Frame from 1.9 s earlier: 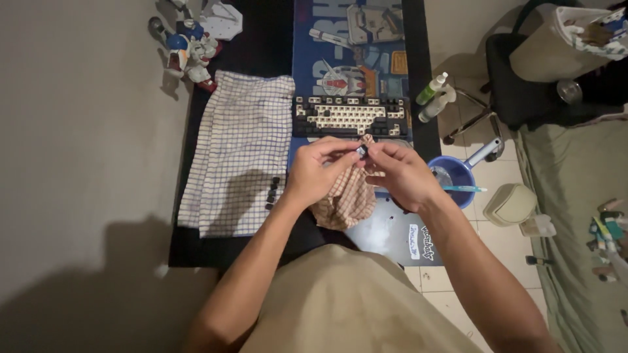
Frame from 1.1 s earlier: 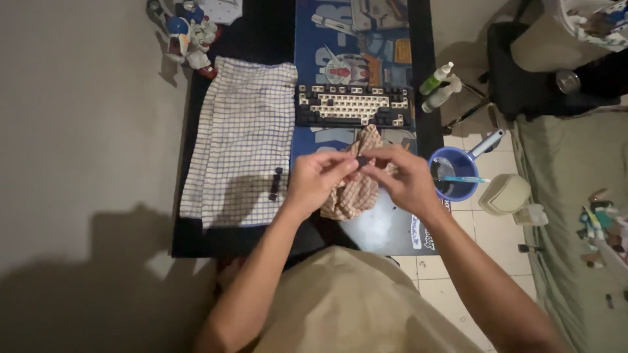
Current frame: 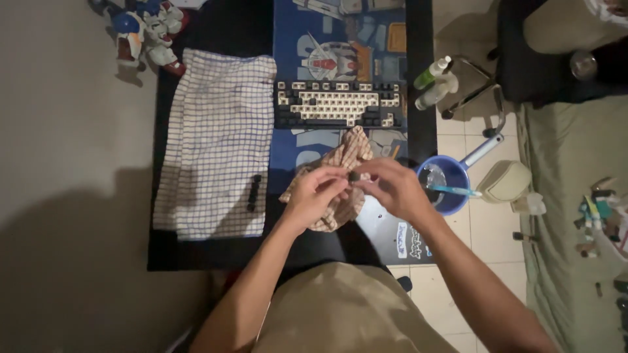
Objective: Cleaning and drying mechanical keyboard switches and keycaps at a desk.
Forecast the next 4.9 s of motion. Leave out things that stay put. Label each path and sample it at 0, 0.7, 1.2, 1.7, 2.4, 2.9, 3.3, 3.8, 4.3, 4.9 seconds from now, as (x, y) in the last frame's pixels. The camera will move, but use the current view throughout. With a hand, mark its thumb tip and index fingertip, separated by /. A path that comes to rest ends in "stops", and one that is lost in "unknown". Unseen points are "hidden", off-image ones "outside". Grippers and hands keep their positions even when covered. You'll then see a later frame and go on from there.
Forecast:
black keycap: (353, 176) (351, 117) (349, 117) (346, 119) (349, 119) (346, 118) (345, 119) (346, 120) hidden hidden
left hand: (342, 182)/(347, 175) (336, 145)/(336, 126) (337, 167)/(344, 164) (331, 143)/(333, 123) (331, 146)/(331, 125) (330, 144)/(330, 126) (330, 143)/(330, 126) (329, 145)/(330, 127) (328, 144)/(328, 127) (327, 146)/(322, 127)
right hand: (360, 185)/(360, 169) (355, 124)/(354, 104) (352, 122)/(350, 107) (351, 124)/(348, 115) (359, 129)/(352, 122) (351, 122)/(346, 110) (352, 124)/(347, 111) (353, 125)/(348, 120) (354, 127)/(350, 115) (403, 131)/(407, 110)

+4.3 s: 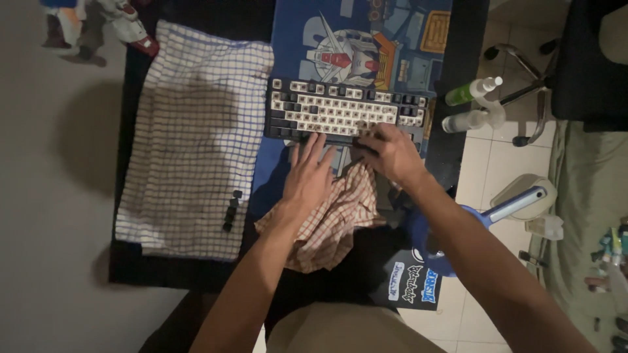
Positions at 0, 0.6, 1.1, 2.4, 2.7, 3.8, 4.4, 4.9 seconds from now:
light blue toothbrush: hidden (492, 255) (455, 247) hidden hidden (462, 183) stops
left hand: (329, 170)/(332, 148) (326, 179)/(323, 155) (351, 216)/(353, 188) (437, 248)/(435, 223) (434, 238)/(435, 213) (413, 240)/(413, 217) (411, 242)/(411, 220) (428, 247)/(428, 223)
right hand: (363, 155)/(360, 140) (420, 181)/(432, 156) (448, 249)/(462, 229) (476, 220)/(469, 212) (463, 228)/(458, 221) (428, 216)/(426, 208) (422, 208)/(427, 207) (449, 223)/(445, 217)

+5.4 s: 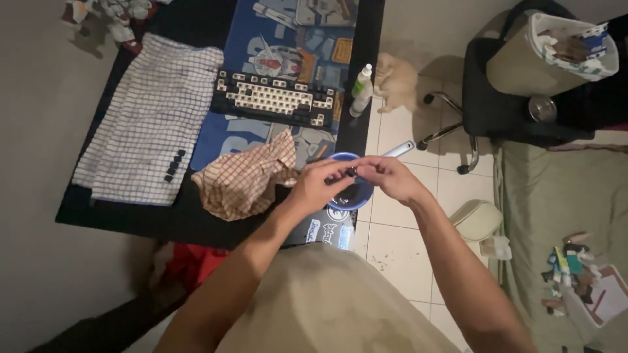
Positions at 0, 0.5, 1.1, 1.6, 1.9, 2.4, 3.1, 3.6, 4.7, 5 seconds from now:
red checkered cloth: (243, 178) (243, 178) (243, 178) (243, 178) (243, 178) (245, 174) (206, 164) (194, 150) (167, 144) (178, 156)
black keycap: (350, 172) (352, 172) (351, 171) (337, 177) (339, 172) (273, 165) (212, 147) hidden hidden hidden
left hand: (351, 181)/(353, 162) (350, 176)/(355, 163) (349, 178)/(350, 165) (329, 180)/(332, 166) (290, 173)/(291, 159) (231, 172)/(223, 151) (203, 162)/(211, 128) (199, 127)/(204, 131) (157, 118)/(171, 112) (176, 127)/(183, 124)
right hand: (360, 170)/(350, 168) (361, 172)/(353, 166) (360, 177)/(355, 167) (343, 188)/(343, 178) (339, 175)/(342, 164) (274, 170)/(278, 158) (214, 158)/(214, 144) (202, 142)/(200, 125) (174, 126)/(173, 107) (177, 137)/(176, 122)

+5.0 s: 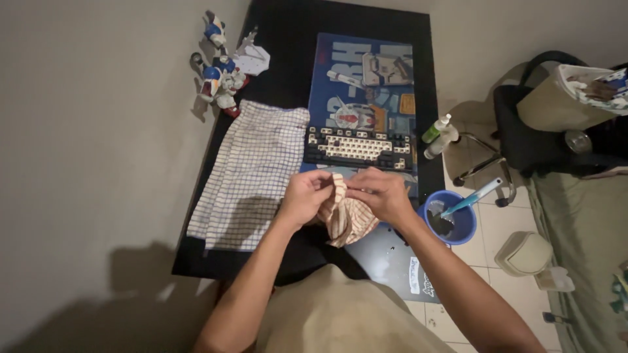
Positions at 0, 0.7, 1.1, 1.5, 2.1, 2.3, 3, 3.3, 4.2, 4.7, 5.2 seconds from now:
red checkered cloth: (345, 212) (347, 215) (350, 216) (347, 219) (346, 216) (346, 216) (348, 213) (353, 218) (356, 216) (356, 221) (354, 223)
black keycap: hidden hidden hidden hidden hidden hidden hidden hidden (358, 180) (353, 187) (349, 188)
left hand: (337, 186)/(341, 183) (335, 193)/(339, 188) (337, 191)/(340, 187) (338, 199)/(343, 194) (341, 195)/(341, 188) (341, 194)/(343, 189) (340, 186)/(344, 182) (348, 192)/(347, 180) (349, 189)/(351, 182) (344, 190)/(350, 188) (341, 190)/(348, 188)
right hand: (347, 195)/(348, 182) (345, 204)/(342, 185) (351, 201)/(349, 188) (354, 206)/(350, 194) (354, 204)/(351, 194) (355, 201)/(353, 194) (353, 196)/(348, 185) (357, 193)/(348, 192) (362, 192)/(358, 182) (358, 197)/(353, 183) (354, 200)/(350, 187)

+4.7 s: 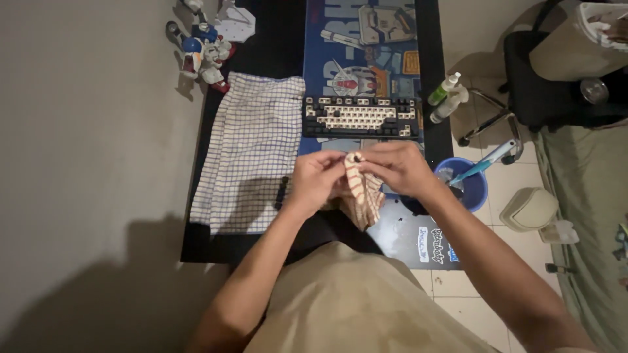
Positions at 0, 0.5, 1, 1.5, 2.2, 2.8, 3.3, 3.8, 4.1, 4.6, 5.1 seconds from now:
red checkered cloth: (360, 192) (358, 194) (358, 187) (356, 189) (351, 185) (342, 185) stops
black keycap: (356, 158) (352, 160) (358, 151) (358, 158) (351, 146) (350, 106) (344, 104) (334, 98) (330, 97) (331, 90) hidden
left hand: (347, 162)/(353, 159) (344, 162)/(350, 159) (351, 157)/(356, 154) (349, 159)/(355, 162) (340, 144)/(347, 147) (313, 120)/(304, 108) (328, 125)/(319, 105) (328, 125)/(315, 106) (324, 125)/(313, 106) (324, 123)/(312, 104) (326, 130)/(316, 119)
right hand: (362, 168)/(356, 154) (358, 171)/(353, 158) (362, 162)/(360, 149) (363, 155)/(355, 146) (355, 156)/(351, 138) (348, 112)/(349, 103) (346, 108)/(348, 101) (334, 104)/(336, 96) (332, 105)/(334, 99) (332, 103)/(335, 99) (383, 102)/(381, 92)

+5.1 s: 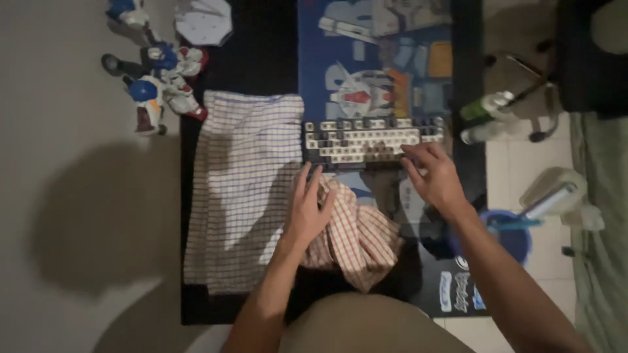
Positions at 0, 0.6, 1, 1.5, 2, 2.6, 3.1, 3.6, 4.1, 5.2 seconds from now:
light blue toothbrush: (514, 225) (514, 225) (514, 225) (514, 225) (514, 225) (514, 225) (514, 225) (514, 225) (514, 225) (540, 248)
black keycap: hidden hidden hidden hidden hidden hidden (526, 248) (558, 257) (522, 248) (500, 234)
left hand: (333, 191)/(320, 169) (438, 238)/(431, 210) (471, 264)/(463, 235) (474, 272)/(466, 246) (471, 270)/(465, 244) (478, 268)/(476, 243) (505, 266)/(495, 241) (544, 261)/(541, 239) (523, 257)/(521, 242) (505, 234)/(496, 231)
right hand: (405, 162)/(403, 148) (504, 244)/(497, 232) (489, 248)/(473, 239) (470, 235)/(471, 238) (478, 248)/(464, 238) (481, 256)/(470, 253) (525, 259)/(529, 241) (578, 276)/(593, 245) (554, 256)/(559, 234) (562, 266)/(547, 245)

